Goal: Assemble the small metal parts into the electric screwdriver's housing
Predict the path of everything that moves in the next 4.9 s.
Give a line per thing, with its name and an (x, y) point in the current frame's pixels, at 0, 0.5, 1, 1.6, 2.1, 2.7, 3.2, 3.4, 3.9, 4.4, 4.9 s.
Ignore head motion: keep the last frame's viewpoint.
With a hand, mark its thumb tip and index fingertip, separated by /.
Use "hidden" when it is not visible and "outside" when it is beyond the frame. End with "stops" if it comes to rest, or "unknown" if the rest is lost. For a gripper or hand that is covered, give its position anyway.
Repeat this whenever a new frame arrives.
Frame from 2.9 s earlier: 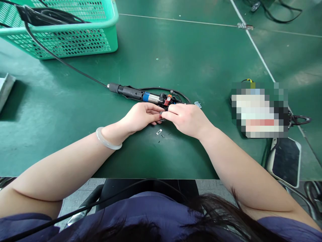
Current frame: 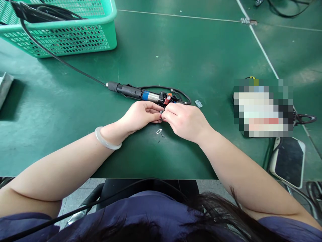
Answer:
tiny metal pin: (163, 136) (163, 136) (163, 136) (163, 136) (163, 136) (163, 136) (163, 135) (168, 122) (168, 118) hidden hidden
left hand: (164, 117)/(164, 111) (164, 115)/(164, 112) (164, 116)/(163, 111) (164, 113)/(163, 115) (167, 118)/(165, 119) stops
right hand: (167, 115)/(167, 120) (166, 115)/(165, 115) (160, 123)/(169, 117) (167, 120)/(169, 120) (171, 118)/(170, 117) (164, 136)/(164, 134) (165, 133)/(166, 136) (171, 123)/(171, 124) (171, 118)/(171, 119) (171, 117)/(171, 115) (170, 117)/(169, 117)

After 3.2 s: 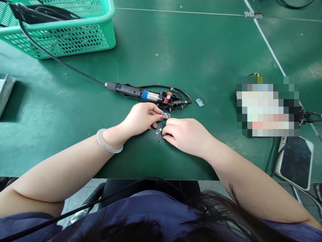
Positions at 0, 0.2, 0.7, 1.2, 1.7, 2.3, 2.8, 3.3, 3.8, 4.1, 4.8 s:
rectangular slotted metal plate: (158, 131) (158, 131) (158, 131) (158, 131) (158, 131) (158, 131) (158, 131) (160, 130) (162, 126) (163, 123) (165, 117)
tiny metal pin: (163, 136) (168, 122) (168, 118) hidden hidden hidden hidden hidden hidden hidden hidden
left hand: (165, 117)/(163, 118) (165, 117)/(162, 118) (166, 116)/(162, 118) (166, 116)/(162, 119) (164, 115)/(162, 118) (163, 115)/(162, 118) (164, 117)/(163, 114) (161, 132)/(161, 128) (155, 131)/(159, 132) (153, 131)/(160, 134) (164, 118)/(165, 117)
right hand: (165, 133)/(166, 136) (171, 123)/(171, 124) (171, 118)/(171, 119) (171, 117)/(171, 115) (170, 117)/(169, 117) (169, 119)/(168, 118) (173, 116)/(171, 113) stops

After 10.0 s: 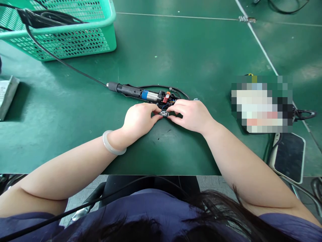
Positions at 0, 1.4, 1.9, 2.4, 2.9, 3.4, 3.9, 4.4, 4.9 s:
black electric screwdriver with open housing: (144, 95) (144, 95) (144, 95) (145, 94) (135, 102) (102, 117) (84, 121) stops
small gray switch housing: (164, 114) (164, 113) (160, 110) (157, 110) (137, 123) hidden hidden hidden (70, 152)
left hand: (161, 116)/(159, 113) (162, 115)/(160, 112) (167, 113)/(158, 110) (161, 113)/(157, 109) (137, 128)/(139, 127) (88, 148)/(90, 148) (66, 161)/(77, 153) (71, 154)/(76, 148) (72, 151)/(75, 149)
right hand: (169, 116)/(167, 112) (170, 115)/(167, 111) (165, 115)/(165, 113) (173, 108)/(172, 90) (160, 128)/(155, 110) (108, 152)/(108, 125) (91, 160)/(92, 130) stops

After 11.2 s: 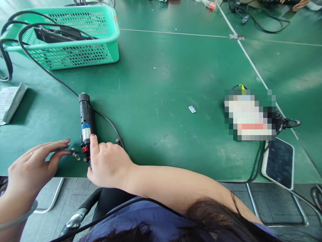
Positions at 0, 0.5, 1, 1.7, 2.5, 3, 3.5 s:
black electric screwdriver with open housing: (86, 126) (88, 125) (96, 120) (130, 109) (148, 107) stops
small gray switch housing: hidden (53, 150) (64, 157) (137, 150) (148, 119) (150, 120) (151, 120)
right hand: (92, 162)/(93, 135) (104, 157)/(100, 131) (123, 140)/(114, 122) (160, 113)/(148, 101) (181, 113)/(172, 99) (176, 117)/(171, 101) (163, 120)/(165, 128)

